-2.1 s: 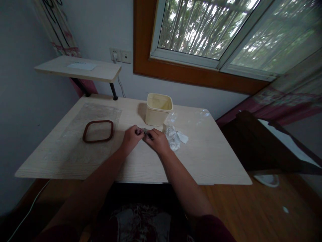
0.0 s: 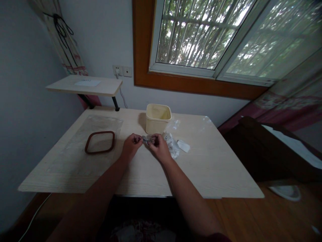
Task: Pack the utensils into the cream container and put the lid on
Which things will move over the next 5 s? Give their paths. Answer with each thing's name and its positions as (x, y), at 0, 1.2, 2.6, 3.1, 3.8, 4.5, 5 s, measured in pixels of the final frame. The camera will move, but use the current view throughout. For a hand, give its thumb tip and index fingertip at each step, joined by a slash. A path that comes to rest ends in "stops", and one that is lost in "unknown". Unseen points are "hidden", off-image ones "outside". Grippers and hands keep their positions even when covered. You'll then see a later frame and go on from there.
left hand: (142, 140)/(138, 142) (142, 140)/(137, 143) (144, 142)/(145, 140) (146, 145)/(145, 142) (147, 145)/(145, 143) (146, 143)/(142, 140) (143, 143)/(141, 139)
right hand: (148, 143)/(151, 138) (151, 142)/(149, 144) (146, 145)/(147, 140) (147, 146)/(147, 143) (150, 144)/(150, 141) (147, 144)/(146, 144) (147, 145)/(146, 145)

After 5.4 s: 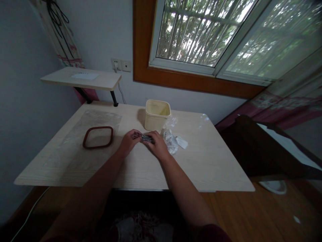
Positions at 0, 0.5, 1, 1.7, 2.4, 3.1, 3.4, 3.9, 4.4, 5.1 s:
translucent plastic bag with blue print: (164, 140) (165, 141) (165, 140) (164, 140) (165, 141) (163, 139) (162, 138) (166, 140) (163, 139) (155, 136)
left hand: (142, 138)/(141, 135) (142, 140)/(143, 138) (144, 141)/(143, 139) (142, 141)/(142, 141) (143, 141)/(141, 139) (143, 137)/(141, 136) (140, 136)/(139, 134) (143, 139)/(142, 138) (141, 137)/(140, 135) (132, 130)/(131, 126)

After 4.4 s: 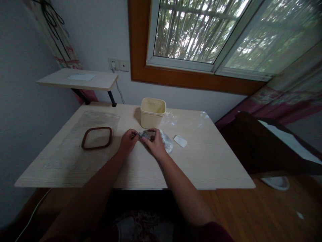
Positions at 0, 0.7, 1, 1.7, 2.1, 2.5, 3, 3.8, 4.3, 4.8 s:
translucent plastic bag with blue print: (161, 138) (153, 135) (153, 134) (148, 135) (145, 135) (145, 134) (141, 134) (144, 138) (147, 133) (160, 133)
left hand: (139, 136)/(138, 135) (129, 130)/(129, 126) (130, 130)/(129, 121) (125, 125)/(125, 128) (121, 123)/(121, 127) (140, 136)/(142, 134) (131, 128)/(132, 132) (120, 125)/(122, 128) (150, 151)/(147, 136) (142, 138)/(143, 142)

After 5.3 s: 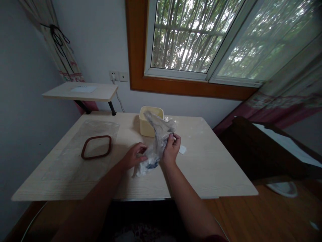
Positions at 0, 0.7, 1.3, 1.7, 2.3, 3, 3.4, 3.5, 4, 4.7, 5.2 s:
translucent plastic bag with blue print: (157, 145) (143, 137) (144, 143) (149, 141) (157, 141) (191, 125) (175, 104) (154, 108) (144, 118) (147, 123) (151, 123)
cream plastic container: (150, 121) (150, 121) (150, 121) (150, 121) (151, 121) (150, 130) (151, 134) (151, 136) (152, 136) (153, 138) (153, 138)
left hand: (147, 157)/(147, 151) (132, 137)/(133, 141) (135, 139)/(136, 142) (137, 141)/(138, 143) (145, 128)/(148, 122) (143, 134)/(145, 133) (144, 146)/(146, 143) (144, 148)/(146, 145) (143, 147)/(146, 145) (135, 111)/(124, 97) (142, 104)/(141, 99)
right hand: (171, 135)/(171, 136) (156, 139)/(154, 140) (150, 142)/(149, 149) (159, 140)/(159, 145) (166, 137)/(166, 144) (209, 115)/(198, 119) (192, 85)/(182, 95) (166, 94)/(165, 106) (152, 119)/(153, 118) (159, 127)/(160, 130) (157, 128)/(153, 110)

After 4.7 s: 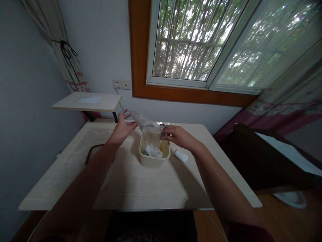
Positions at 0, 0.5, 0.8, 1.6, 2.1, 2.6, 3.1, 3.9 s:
translucent plastic bag with blue print: (150, 134) (154, 136) (157, 137) (160, 139) (155, 143) (157, 151) (156, 154) (157, 149)
left hand: (138, 123)/(128, 109) (146, 118)/(145, 113) (144, 118)/(146, 119) (153, 127)/(153, 128) (141, 138)/(141, 141) (133, 154)/(142, 156) (130, 165)/(140, 166) (144, 153)/(143, 151)
right hand: (161, 139)/(162, 141) (160, 141)/(157, 125) (171, 125)/(168, 125) (161, 140)/(161, 122) (173, 142)/(165, 143) (180, 158)/(175, 161) (177, 163)/(171, 160) (173, 153)/(173, 147)

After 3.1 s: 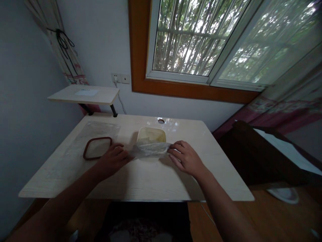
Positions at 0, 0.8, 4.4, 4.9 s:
left hand: (126, 158)/(135, 158) (139, 146)/(139, 144) (153, 152)/(152, 150) unknown
right hand: (171, 156)/(166, 153) (168, 147)/(169, 141) (160, 156)/(162, 148) (157, 157)/(164, 143)

